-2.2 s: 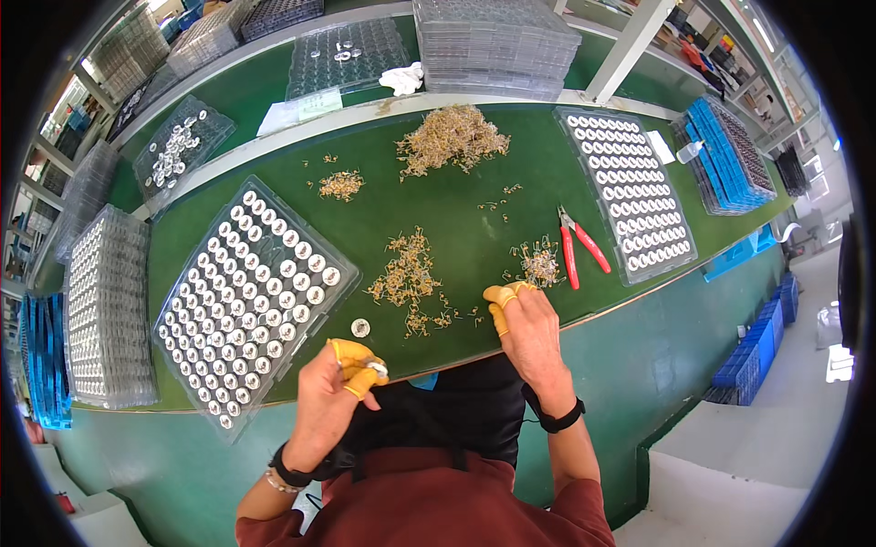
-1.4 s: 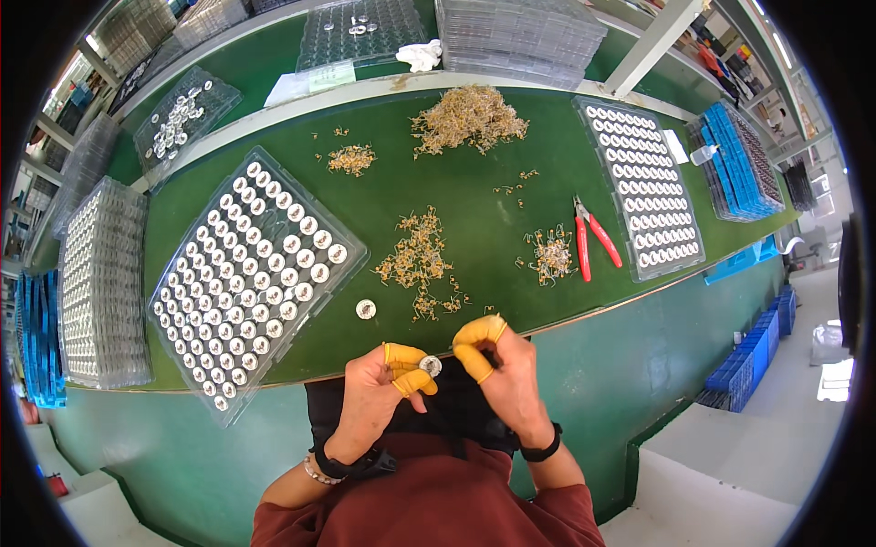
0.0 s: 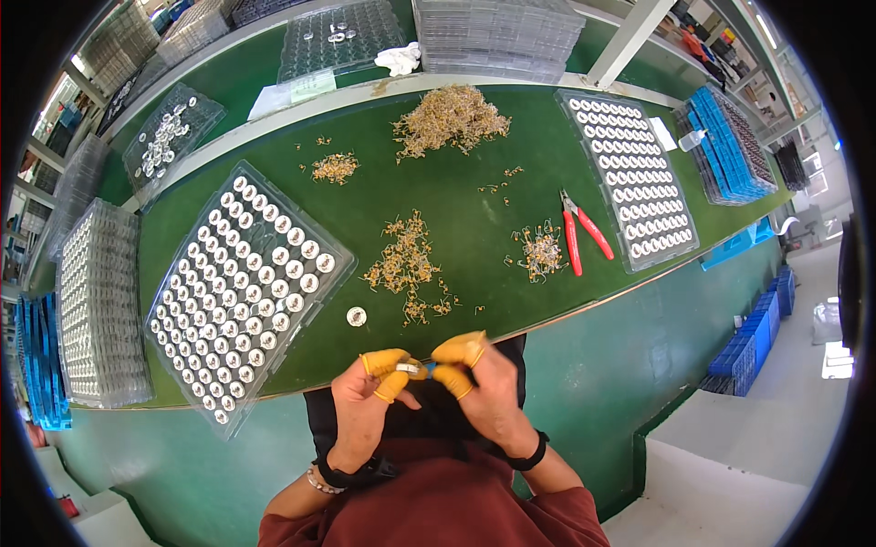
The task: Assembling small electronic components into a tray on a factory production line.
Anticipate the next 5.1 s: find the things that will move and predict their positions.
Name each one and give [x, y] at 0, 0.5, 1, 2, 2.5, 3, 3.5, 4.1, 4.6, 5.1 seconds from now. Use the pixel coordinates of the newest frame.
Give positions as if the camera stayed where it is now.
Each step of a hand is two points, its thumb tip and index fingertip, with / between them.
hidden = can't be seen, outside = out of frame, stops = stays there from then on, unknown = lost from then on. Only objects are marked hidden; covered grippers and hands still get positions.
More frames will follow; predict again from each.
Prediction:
white round component: [408, 368] [409, 356] [431, 374] [429, 379] [395, 362] [260, 239] [257, 231] stops
white round component: [281, 256] [281, 256] [281, 256] [281, 256] [281, 256] [281, 256] [281, 256] [281, 256] [335, 308] [407, 369]
left hand: [405, 373]/[408, 355] [403, 357]/[416, 339] [429, 379]/[430, 367] [429, 387]/[427, 373] [392, 364]/[388, 350] [257, 236]/[250, 233] [257, 237]/[252, 224] [274, 251]/[271, 242] [275, 261]/[267, 254] [401, 369]/[399, 359]
right hand: [435, 365]/[446, 352] [482, 313]/[496, 311] [452, 366]/[455, 357] [441, 377]/[447, 374] [440, 349]/[445, 331] [464, 300]/[475, 297] [487, 305]/[490, 300] [487, 308]/[493, 304] [488, 309]/[494, 307] [422, 364]/[427, 356]

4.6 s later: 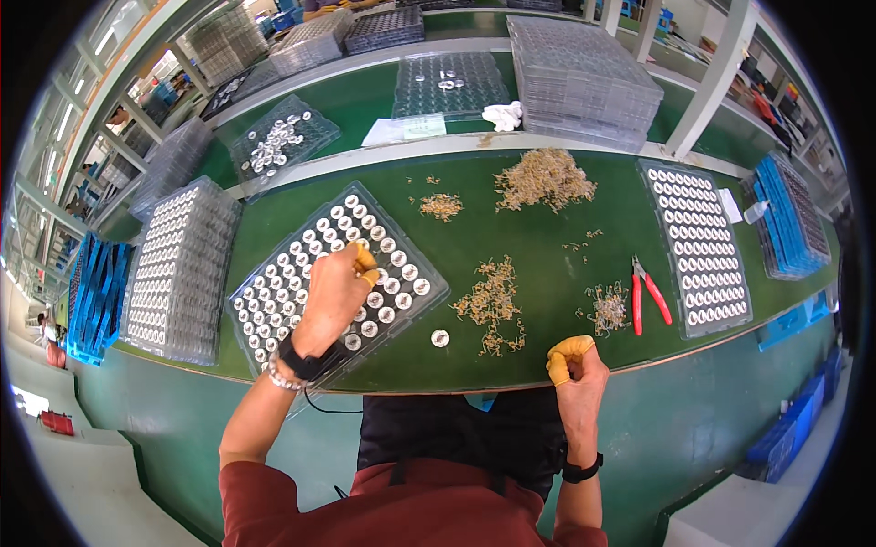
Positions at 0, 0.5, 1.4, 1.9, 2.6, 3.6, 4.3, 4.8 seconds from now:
white round component: [423, 324] [476, 387] [476, 400] [469, 402] [467, 374] [487, 387] [489, 394] [487, 396]
left hand: [373, 274]/[367, 266] [468, 390]/[468, 381] [469, 406]/[472, 393] [464, 409]/[471, 390] [465, 375]/[478, 362] [485, 397]/[489, 386] stops
right hand: [554, 354]/[559, 352] [487, 389]/[493, 383] [486, 397]/[492, 397] [478, 407]/[491, 395] [543, 350]/[548, 345] [511, 394]/[515, 385] [498, 399]/[508, 388] [498, 398]/[506, 389]

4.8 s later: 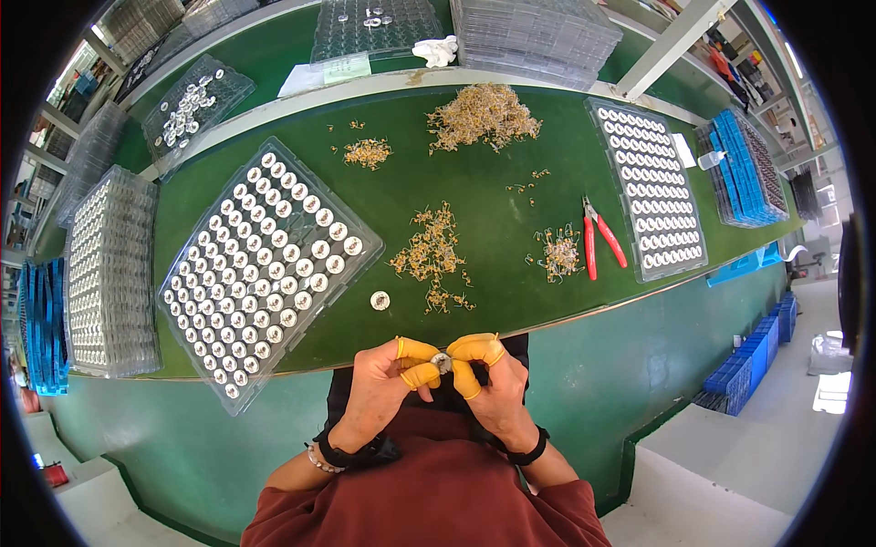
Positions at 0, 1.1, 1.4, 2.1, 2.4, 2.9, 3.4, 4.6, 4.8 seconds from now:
white round component: [441, 362] [424, 351] [289, 238] [294, 226] stops
white round component: [320, 249] [320, 249] [320, 249] [320, 249] [338, 269] [370, 303] [403, 336] [446, 359] [446, 359]
left hand: [437, 367]/[439, 354] [418, 351]/[420, 339] [286, 239]/[284, 232] [296, 233]/[289, 225] [320, 254]/[318, 238] [305, 250]/[296, 246] [396, 337]/[397, 321] [442, 364]/[443, 353] [440, 365]/[441, 354]
right hand: [451, 359]/[459, 350] [447, 358]/[458, 337] [488, 320]/[490, 311] [493, 324]/[494, 317] [485, 328]/[490, 316] [476, 321]/[484, 311] [483, 303]/[488, 290] [458, 356]/[461, 348] [455, 356]/[462, 345]

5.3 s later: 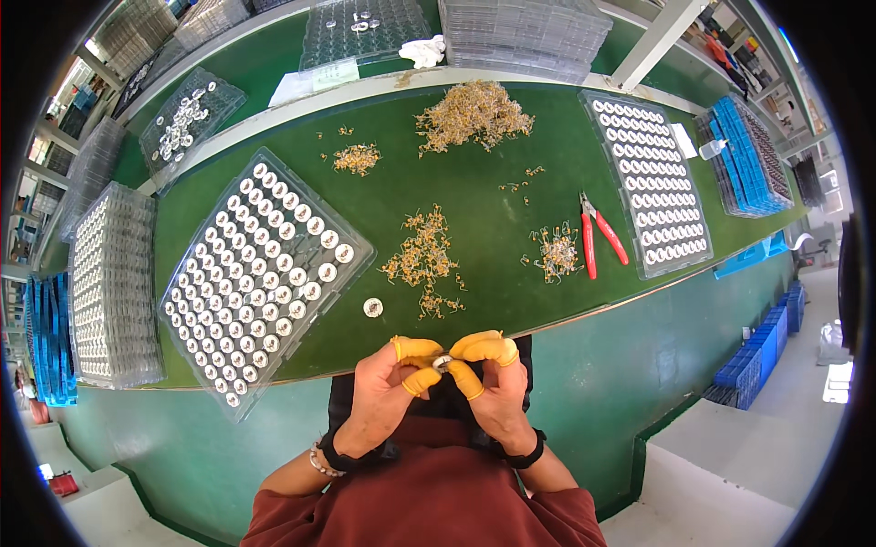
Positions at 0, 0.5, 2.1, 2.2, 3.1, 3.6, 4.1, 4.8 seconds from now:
white round component: [441, 362] [412, 343] [431, 360] [430, 360] [377, 319] [302, 247] stops
white round component: [372, 308] [372, 308] [372, 308] [372, 308] [372, 308] [372, 308] [372, 308] [388, 327]
left hand: [437, 374]/[437, 354] [403, 341]/[415, 327] [428, 364]/[431, 353] [428, 364]/[431, 354] [371, 322]/[368, 312] [291, 244]/[286, 240] [339, 299]/[336, 282] [386, 332]/[379, 325]
right hand: [447, 365]/[464, 354] [470, 312]/[470, 304] [444, 358]/[450, 343] [444, 358]/[450, 344] [465, 338]/[472, 322] [480, 322]/[482, 313] [439, 326]/[450, 310] [478, 314]/[489, 307]

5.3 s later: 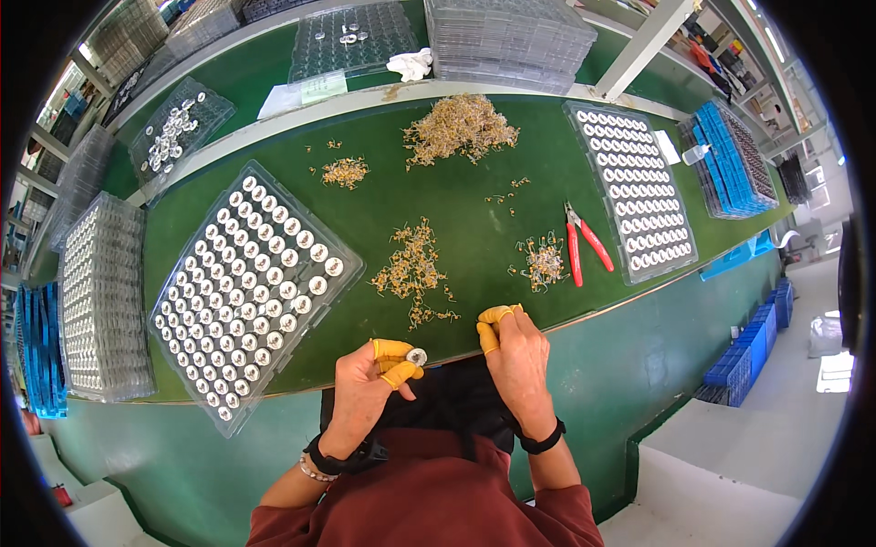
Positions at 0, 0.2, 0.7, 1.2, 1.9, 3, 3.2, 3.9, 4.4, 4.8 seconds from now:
white round component: [416, 358] [426, 363] [433, 376] [429, 375] [425, 377] [403, 353] [403, 350] [427, 378] [425, 378] [329, 317]
left hand: [412, 362]/[413, 351] [422, 368]/[424, 357] [427, 378]/[431, 370] [425, 378]/[428, 370] [424, 383]/[426, 371] [396, 355]/[404, 340] [402, 354]/[409, 337] [424, 382]/[426, 371] [423, 382]/[419, 371] [328, 319]/[325, 311]
right hand: [482, 326]/[491, 321] [484, 331]/[489, 323] [443, 372]/[447, 361] [441, 371]/[446, 365] [438, 379]/[437, 372] [454, 326]/[466, 316] [462, 322]/[472, 316] [438, 376]/[445, 363] [432, 378]/[436, 368] [455, 338]/[458, 327]

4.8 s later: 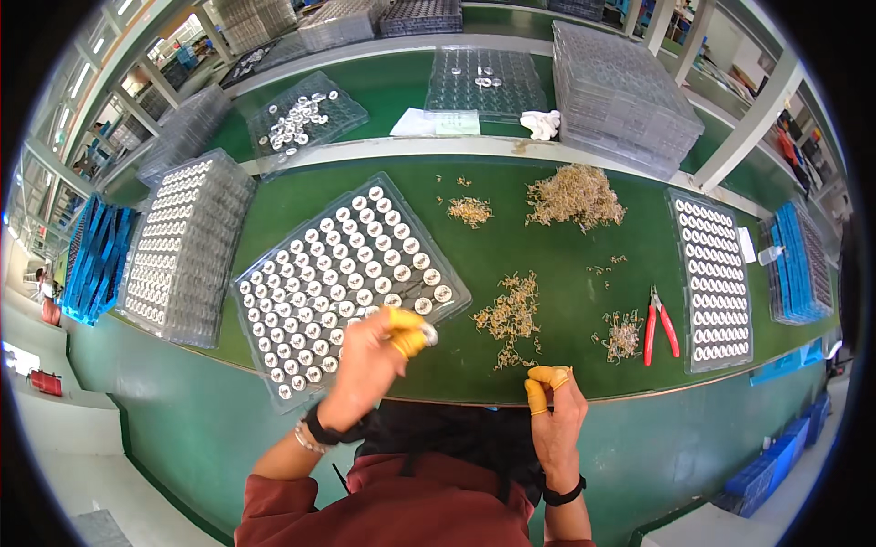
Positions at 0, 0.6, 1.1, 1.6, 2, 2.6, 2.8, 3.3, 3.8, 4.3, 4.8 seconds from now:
white round component: [428, 334] hidden hidden hidden [411, 287] stops
white round component: [423, 306] [423, 306] [423, 306] [424, 302] [400, 296] hidden hidden hidden [465, 378] [489, 400] [491, 400]
left hand: [423, 335]/[423, 328] [401, 284]/[397, 276] [408, 296]/[405, 283] [409, 302]/[404, 292] [388, 297]/[387, 286] [396, 311]/[398, 286] [392, 301]/[399, 280] [391, 304]/[401, 280] [456, 378]/[465, 366] [482, 404]/[486, 392] [484, 405]/[489, 394]
right hand: [529, 384]/[536, 374] [517, 368]/[531, 365] [520, 371]/[533, 369] [560, 374]/[567, 365] [558, 373]/[567, 369] [560, 373]/[567, 368] [561, 373]/[567, 369] [559, 372]/[568, 368] [557, 381]/[567, 372] [550, 376]/[557, 367] [550, 371]/[557, 360]

